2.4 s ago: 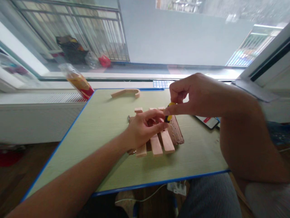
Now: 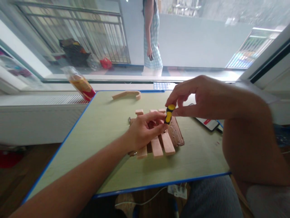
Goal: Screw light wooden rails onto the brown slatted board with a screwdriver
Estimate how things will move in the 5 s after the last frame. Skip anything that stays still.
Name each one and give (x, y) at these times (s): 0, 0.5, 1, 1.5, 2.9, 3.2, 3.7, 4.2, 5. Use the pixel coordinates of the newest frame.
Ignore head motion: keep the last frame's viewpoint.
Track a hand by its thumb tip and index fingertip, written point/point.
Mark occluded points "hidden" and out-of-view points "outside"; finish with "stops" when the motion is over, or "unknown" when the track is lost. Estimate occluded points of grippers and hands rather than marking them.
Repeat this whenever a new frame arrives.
right hand: (176, 111)/(170, 111) (168, 113)/(182, 108) (170, 117)/(166, 109) (172, 113)/(173, 112) (172, 116)/(174, 113) (168, 115)/(179, 111) (174, 114)/(166, 112) (173, 115)/(173, 113) (173, 115)/(166, 112)

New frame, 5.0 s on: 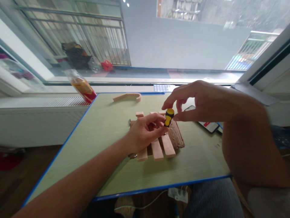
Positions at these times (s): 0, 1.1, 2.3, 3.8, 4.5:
right hand: (174, 118)/(168, 114) (170, 119)/(178, 113) (172, 120)/(178, 116) (170, 119)/(176, 115) (165, 115)/(187, 111)

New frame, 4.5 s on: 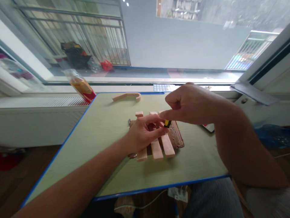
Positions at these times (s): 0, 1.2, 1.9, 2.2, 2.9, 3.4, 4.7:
right hand: (162, 115)/(184, 111) (163, 113)/(181, 111) (170, 117)/(166, 110) (173, 113)/(168, 114) (171, 117)/(175, 114) (167, 116)/(180, 112) (166, 117)/(178, 113)

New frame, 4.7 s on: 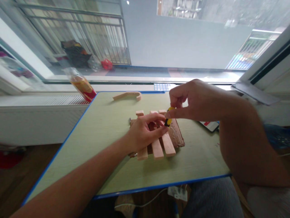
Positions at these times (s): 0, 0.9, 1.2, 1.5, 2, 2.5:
right hand: (167, 116)/(180, 112) (174, 115)/(170, 114) (172, 116)/(175, 114) (170, 117)/(180, 114) (169, 117)/(176, 112) (173, 116)/(171, 116)

